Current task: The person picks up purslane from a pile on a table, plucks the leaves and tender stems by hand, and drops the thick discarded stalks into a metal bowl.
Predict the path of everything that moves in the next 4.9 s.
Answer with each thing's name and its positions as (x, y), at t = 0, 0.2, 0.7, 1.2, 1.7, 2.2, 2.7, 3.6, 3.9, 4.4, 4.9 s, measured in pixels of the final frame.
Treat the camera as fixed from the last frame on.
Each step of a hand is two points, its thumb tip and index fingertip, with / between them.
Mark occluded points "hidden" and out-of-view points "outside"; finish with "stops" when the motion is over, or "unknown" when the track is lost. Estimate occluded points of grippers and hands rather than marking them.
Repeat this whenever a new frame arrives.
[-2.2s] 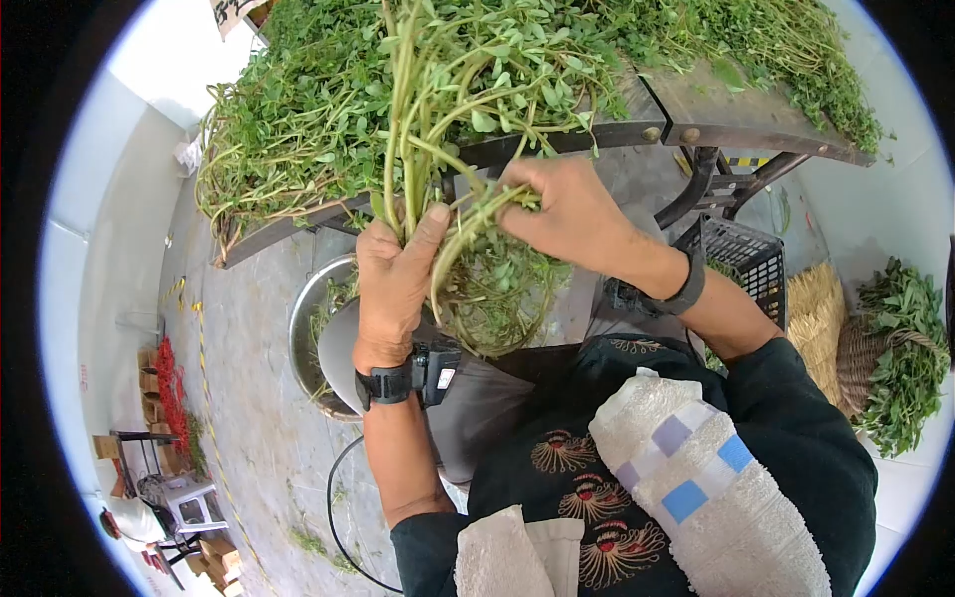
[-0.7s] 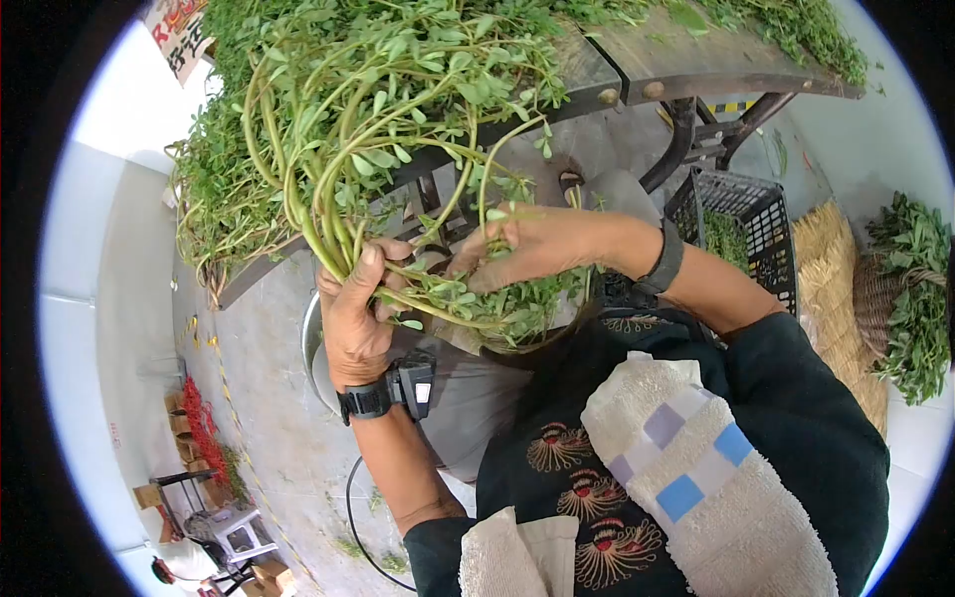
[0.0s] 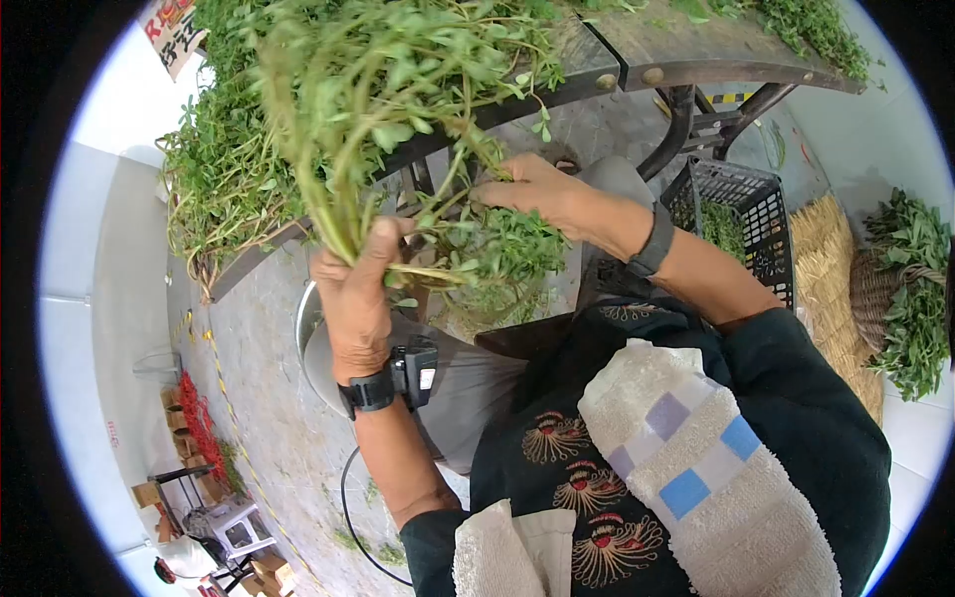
long-stemmed purslane bunch: (358, 149) (340, 154) (345, 153) (341, 154) (355, 149) (379, 144) (398, 141) (387, 141) (396, 138) (392, 139) (401, 140)
handful of leafy purslane tips: (522, 242) (530, 206) (537, 322) (518, 275) (527, 268) (535, 277) (518, 287) (524, 280) (520, 288) (535, 274) (525, 283)
left hand: (383, 220)/(396, 229) (359, 226)/(374, 235) (371, 204)/(385, 216) (366, 206)/(381, 218) (372, 208)/(380, 215) (415, 218)/(420, 224) (428, 219)/(429, 230) (425, 212)/(436, 214) (427, 210)/(436, 214) stops
right hand: (478, 212)/(491, 219) (513, 151)/(510, 171) (478, 294)/(462, 294) (478, 234)/(481, 248) (483, 223)/(484, 236) (484, 244)/(478, 234) (469, 265)/(472, 250) (480, 260)/(466, 249) (490, 254)/(481, 231) (496, 246)/(490, 240) (477, 257)/(478, 236)

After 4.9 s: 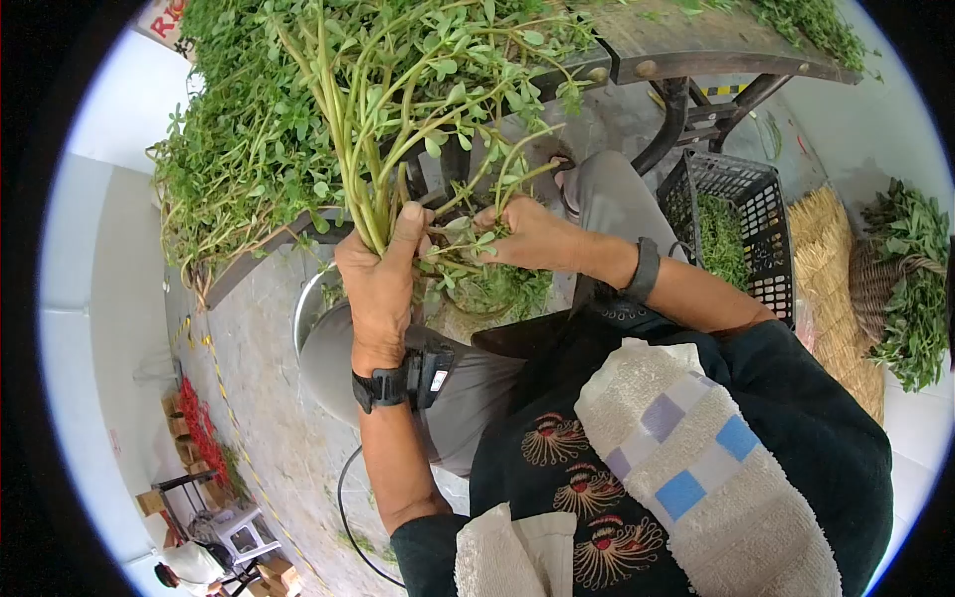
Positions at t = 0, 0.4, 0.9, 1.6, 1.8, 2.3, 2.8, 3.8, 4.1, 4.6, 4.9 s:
long-stemmed purslane bunch: (388, 142) (371, 131) (371, 138) (396, 136) (404, 135) (404, 129) (405, 126) (345, 117) (370, 113) (378, 128) (330, 74)
handful of leafy purslane tips: (519, 284) (505, 286) (499, 247) (534, 271) (532, 267) (552, 237) (573, 204) (635, 189) (639, 200) (601, 186) (448, 195)
left hand: (415, 207)/(425, 223) (385, 197)/(397, 211) (403, 196)/(411, 209) (436, 215)/(434, 218) (455, 220)/(443, 213) (429, 203)/(419, 217) (424, 201)/(429, 227) (361, 213)/(382, 228) (414, 207)/(415, 222) (435, 213)/(444, 222) (459, 240)/(445, 210)
right hand: (470, 258)/(470, 237) (497, 286)/(477, 263) (468, 232)/(458, 207) (477, 237)/(490, 233) (481, 232)/(495, 229) (476, 247)/(494, 236) (545, 167)/(548, 149) (638, 136)/(623, 146) (622, 136)/(623, 162) (550, 107)/(584, 130) (329, 135)/(389, 164)

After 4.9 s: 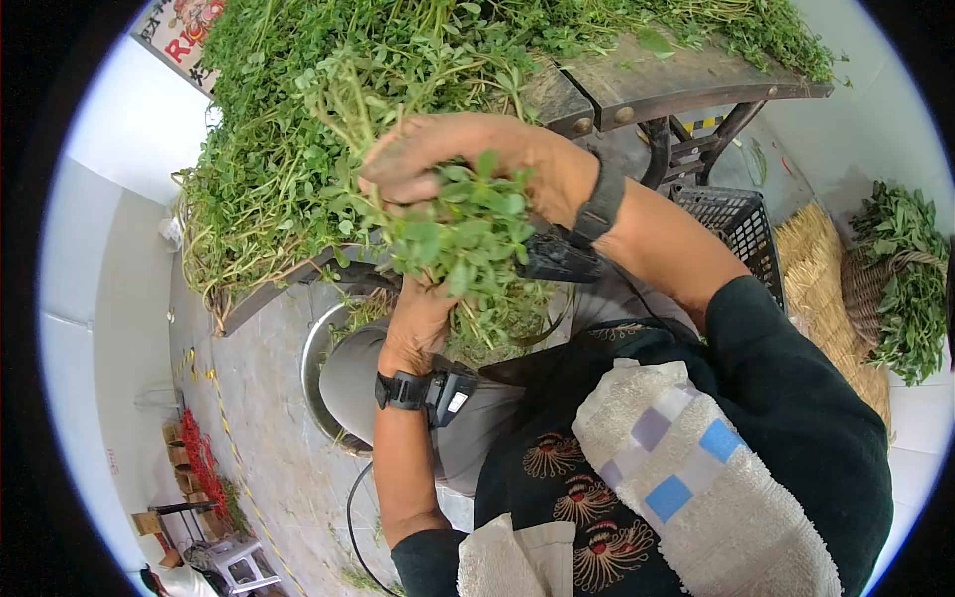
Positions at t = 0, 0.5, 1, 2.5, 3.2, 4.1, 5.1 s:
long-stemmed purslane bunch: (366, 127) (354, 170) (390, 177) (366, 178) (377, 178) (360, 195) (359, 201)
handful of leafy purslane tips: (466, 227) (438, 210) (519, 170) (508, 270) (547, 289) (554, 298) (599, 232)
left hand: (468, 272)/(456, 246) (503, 268)/(476, 242) (465, 257)/(457, 253) (426, 242)/(428, 239) (433, 236)/(440, 252) (415, 233)/(428, 243) (400, 232)/(407, 242)
right hand: (378, 177)/(420, 203) (368, 126)/(399, 154) (456, 113)/(483, 139) (445, 230)/(449, 222) (493, 270)/(496, 257) (514, 282)/(510, 269) (577, 167)/(580, 191)

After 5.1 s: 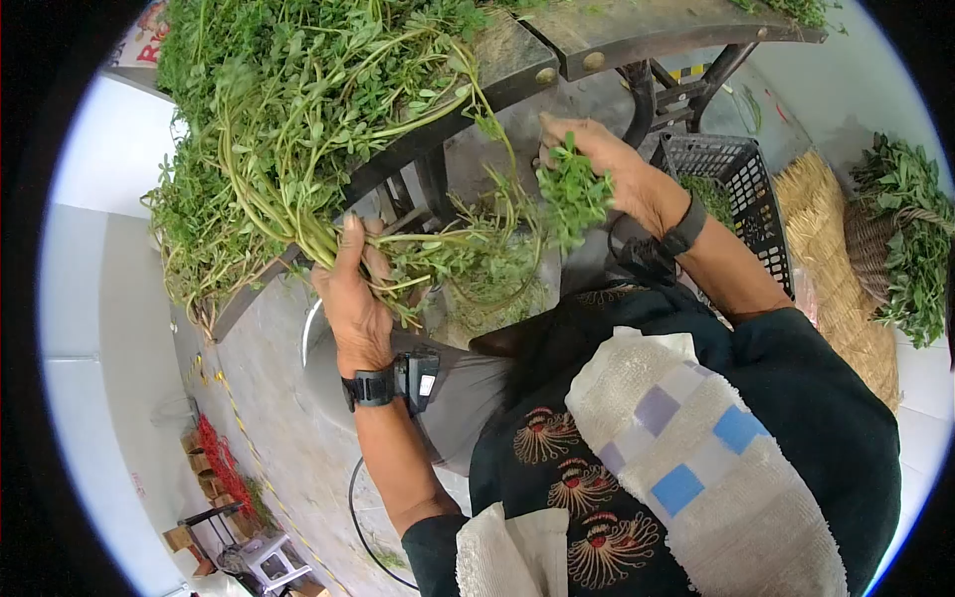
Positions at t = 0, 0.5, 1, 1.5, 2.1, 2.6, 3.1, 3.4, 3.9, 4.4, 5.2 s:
long-stemmed purslane bunch: (306, 194) (299, 191) (299, 194) (297, 193) (298, 201) (290, 198) (294, 192) (289, 202) (297, 204) (288, 209) (282, 214)
handful of leafy purslane tips: (573, 191) (532, 278) (540, 262) (544, 260) (517, 272) (555, 199) (540, 240) (548, 255) (594, 262) (587, 267) (584, 270)
left hand: (351, 220)/(362, 228) (342, 216)/(372, 219) (344, 217)/(370, 225) (328, 218)/(361, 219) (343, 220)/(365, 225) (318, 226)/(337, 234) (320, 220)/(341, 238) (323, 228)/(336, 243) (314, 225)/(337, 233) (297, 231)/(324, 237) (291, 234)/(319, 236)
right hand: (542, 122)/(548, 148) (472, 252)/(461, 227) (484, 245)/(487, 233) (490, 210)/(491, 225) (468, 247)/(480, 232) (546, 141)/(530, 152) (494, 217)/(484, 210) (495, 248)/(498, 232) (532, 265)/(522, 268) (538, 254)/(532, 250) (535, 250)/(520, 251)

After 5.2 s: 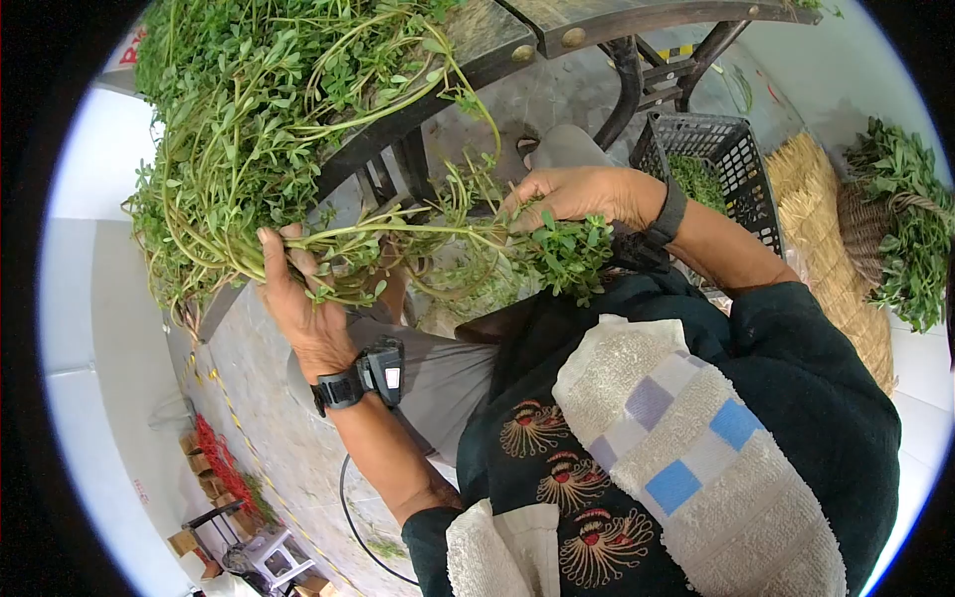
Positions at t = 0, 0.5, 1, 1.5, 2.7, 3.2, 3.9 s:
long-stemmed purslane bunch: (251, 212) (237, 213) (239, 182) (264, 173) (295, 159) (305, 152) (292, 172)
handful of leafy purslane tips: (567, 254) (561, 256) (565, 216) (545, 170) (405, 269) (432, 262) (698, 185)
left hand: (262, 231)/(290, 231) (253, 232)/(289, 230) (269, 233)/(295, 238) (309, 223)/(323, 232) (376, 229)/(371, 224) (373, 220)/(376, 221) (350, 222)/(360, 224)
right hand: (512, 235)/(498, 236) (516, 245)/(508, 230) (545, 176)/(524, 179) (499, 128)/(498, 125) (365, 212)/(374, 201) (385, 212)/(394, 205) (708, 130)/(720, 113)

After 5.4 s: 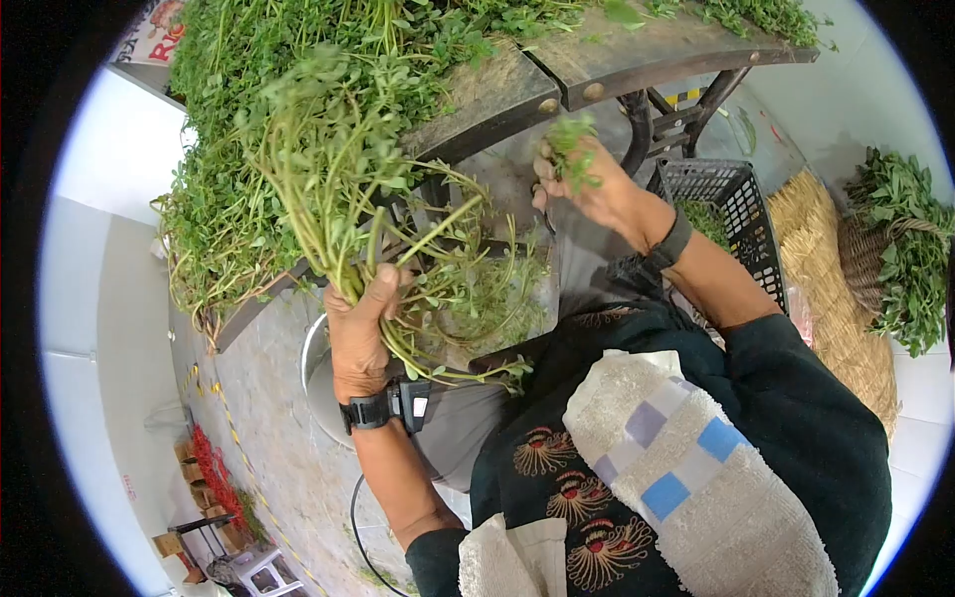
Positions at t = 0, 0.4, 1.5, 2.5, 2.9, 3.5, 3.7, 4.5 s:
long-stemmed purslane bunch: (340, 201) (342, 206) (327, 222) (331, 218) (339, 216) (362, 218) (362, 220) (356, 213)
small cluster of purslane sprigs: (571, 152) (538, 256) (555, 267) (524, 274) hidden hidden hidden (502, 210)
left hand: (398, 267)/(401, 273) (393, 271)/(387, 267) (366, 272)/(353, 265) (378, 268)/(378, 254) (390, 269)/(385, 243) (427, 300)/(421, 262) (424, 299)/(422, 256) (423, 276)/(405, 272)
right hand: (539, 167)/(534, 175) (484, 213)/(494, 222) (529, 252)/(508, 260) (463, 262)/(469, 267) (453, 337)/(477, 316) (448, 288)/(424, 264) (454, 280)/(447, 262) (481, 223)/(491, 208)

